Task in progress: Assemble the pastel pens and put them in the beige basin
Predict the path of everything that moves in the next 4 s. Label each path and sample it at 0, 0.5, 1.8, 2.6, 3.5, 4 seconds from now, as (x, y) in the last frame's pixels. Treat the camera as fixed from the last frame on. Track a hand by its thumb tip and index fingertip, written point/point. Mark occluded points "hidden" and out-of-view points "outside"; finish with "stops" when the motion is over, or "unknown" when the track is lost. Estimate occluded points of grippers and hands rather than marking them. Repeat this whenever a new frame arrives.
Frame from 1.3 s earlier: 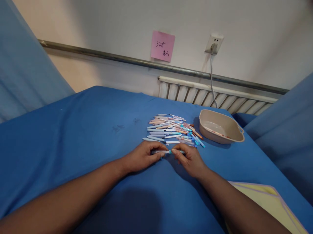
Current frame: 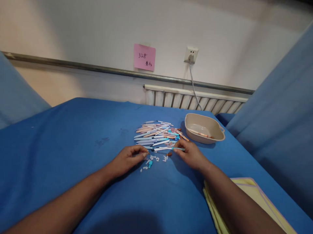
pale lavender pen barrel with refill: (146, 153) (148, 157) (151, 163) (145, 153) (148, 152) (149, 154)
teal and pale blue pen top: (179, 149) (175, 153) (162, 162) (173, 154) (171, 158) (171, 158)
left hand: (148, 155)/(148, 157) (151, 159)/(152, 160) (156, 165)/(159, 165) (147, 153)/(146, 157) (149, 151)/(147, 156) (151, 154)/(148, 158)
right hand: (174, 150)/(174, 151) (171, 155)/(171, 156) (160, 165)/(157, 163) (170, 156)/(169, 155) (175, 144)/(172, 142) (173, 148)/(167, 147)

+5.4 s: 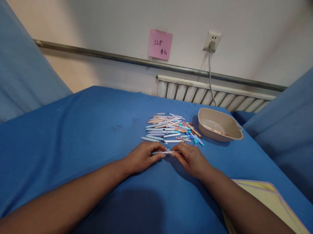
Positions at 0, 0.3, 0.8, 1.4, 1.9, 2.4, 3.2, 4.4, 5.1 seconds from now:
pale lavender pen barrel with refill: (160, 153) (160, 153) (160, 152) (160, 153) (161, 153) (168, 149) (192, 124) (218, 126) (210, 128)
pink and orange pen top: (174, 152) (175, 152) (175, 151) (174, 152) (175, 151) (178, 146) (202, 123) (223, 129) (220, 132)
left hand: (166, 156)/(167, 155) (165, 156)/(167, 155) (165, 155)/(167, 154) (166, 156)/(168, 154) (166, 156)/(168, 156) (166, 152)/(166, 158) (183, 130)/(182, 130) (209, 127)/(209, 126) (171, 126)/(168, 129)
right hand: (173, 155)/(172, 155) (173, 155)/(173, 154) (173, 154)/(173, 153) (172, 153)/(173, 155) (171, 154)/(175, 155) (171, 149)/(173, 150) (174, 140)/(171, 140) (169, 147)/(164, 144) (178, 137)/(176, 139)

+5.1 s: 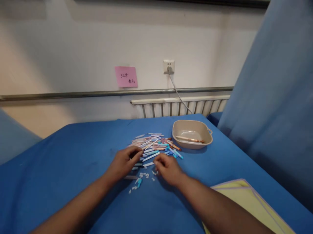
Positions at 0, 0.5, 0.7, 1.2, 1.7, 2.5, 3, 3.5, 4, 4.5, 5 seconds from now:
pale lavender pen barrel: (131, 177) (131, 177) (131, 177) (134, 178) (134, 173) (135, 171) (133, 170) (134, 170) (135, 173) (137, 180) (136, 176)
white pen refill: hidden (150, 169) (150, 169) (150, 169) (150, 169) (150, 169) (149, 167) (149, 167) (148, 170) (144, 177) (143, 178)
left hand: (144, 154)/(143, 157) (125, 170)/(128, 171) (125, 177)/(128, 177) (133, 180)/(133, 180) (134, 175)/(132, 177) (133, 173)/(136, 174) (132, 173)/(136, 172) (132, 173)/(136, 171) (133, 177)/(137, 174) (138, 183)/(142, 181) (135, 182)/(139, 178)
right hand: (155, 162)/(154, 165) (161, 165)/(158, 164) (159, 166)/(158, 165) (161, 170)/(162, 170) (163, 169)/(161, 168) (162, 167)/(159, 166) (160, 167)/(159, 167) (160, 167)/(159, 167) (158, 169)/(154, 168) (157, 176)/(148, 173) (154, 182)/(143, 173)

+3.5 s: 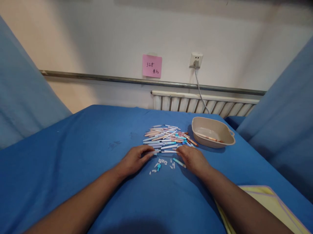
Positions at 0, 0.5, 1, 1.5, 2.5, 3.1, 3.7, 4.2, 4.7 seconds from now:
teal and pale blue pen top: (179, 162) (179, 162) hidden hidden (178, 161) (177, 153) stops
pale lavender pen barrel: (154, 152) (155, 155) (157, 161) (157, 157) (158, 156) (158, 155) (158, 154) (159, 154) (158, 159)
white pen refill: (169, 152) (168, 154) (166, 159) (166, 159) (161, 145) (162, 146) (162, 146) (164, 146) (167, 156)
left hand: (154, 154)/(157, 153) (156, 157)/(158, 156) (160, 162)/(163, 162) (158, 161)/(161, 159) (161, 154)/(161, 157) (161, 157)/(160, 158) (161, 157)/(160, 157) (161, 157)/(160, 157) (163, 161)/(163, 162)
right hand: (179, 153)/(176, 154) (177, 156)/(173, 154) (177, 161)/(168, 157) (174, 165)/(165, 156) (181, 163)/(177, 158) (177, 155)/(175, 150) (178, 155)/(177, 149) (178, 154)/(176, 151) (180, 151)/(177, 152)

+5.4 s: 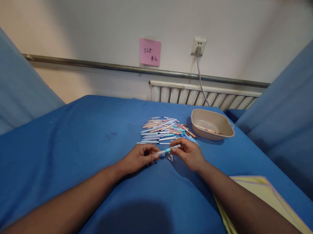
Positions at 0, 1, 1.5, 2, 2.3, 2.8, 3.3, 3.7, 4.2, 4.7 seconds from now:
teal and pale blue pen top: (173, 148) (185, 137) (190, 134) (190, 135) (189, 136) (179, 143) (172, 151) (184, 140) (175, 148) (171, 153)
pale lavender pen barrel: (157, 154) (154, 149) (155, 148) (155, 149) (156, 151) (158, 155) (158, 157) (157, 153) (156, 151) (156, 158)
white pen refill: (162, 153) (169, 144) (173, 140) (173, 141) (173, 142) (167, 150) (165, 150) (164, 149) (162, 148) hidden
left hand: (162, 156)/(162, 157) (158, 149)/(161, 149) (158, 148)/(160, 148) (159, 150)/(161, 149) (160, 151)/(162, 150) (162, 156)/(167, 152) (164, 155)/(163, 160) (160, 153)/(161, 154) (160, 152)/(160, 153) (163, 160)/(164, 158)
right hand: (171, 150)/(171, 147) (183, 136)/(183, 138) (186, 133)/(187, 135) (186, 134)/(187, 136) (185, 135)/(186, 136) (175, 143)/(176, 144) (168, 153)/(169, 151) (181, 140)/(181, 141) (176, 150)/(169, 148) (172, 156)/(167, 156)

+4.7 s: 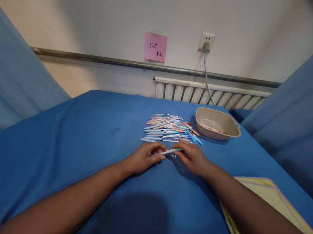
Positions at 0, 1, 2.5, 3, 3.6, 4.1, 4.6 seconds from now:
pale lavender pen barrel: (159, 154) (159, 156) (155, 147) (150, 136) (153, 139) (156, 142) (157, 144)
white pen refill: hidden hidden (165, 148) (157, 133) (160, 136) (163, 140) (165, 142)
pink and orange pen top: hidden hidden hidden hidden hidden (182, 138) (176, 142)
left hand: (166, 157)/(168, 154) (167, 159)/(168, 157) (159, 150)/(161, 152) (154, 137)/(155, 136) (158, 139)/(158, 138) (160, 143)/(160, 142) (161, 145)/(163, 145)
right hand: (175, 153)/(171, 153) (170, 156)/(171, 158) (173, 149)/(174, 152) (178, 149)/(178, 149) (191, 138)/(189, 136) (184, 141)/(182, 136) (180, 147)/(176, 143)

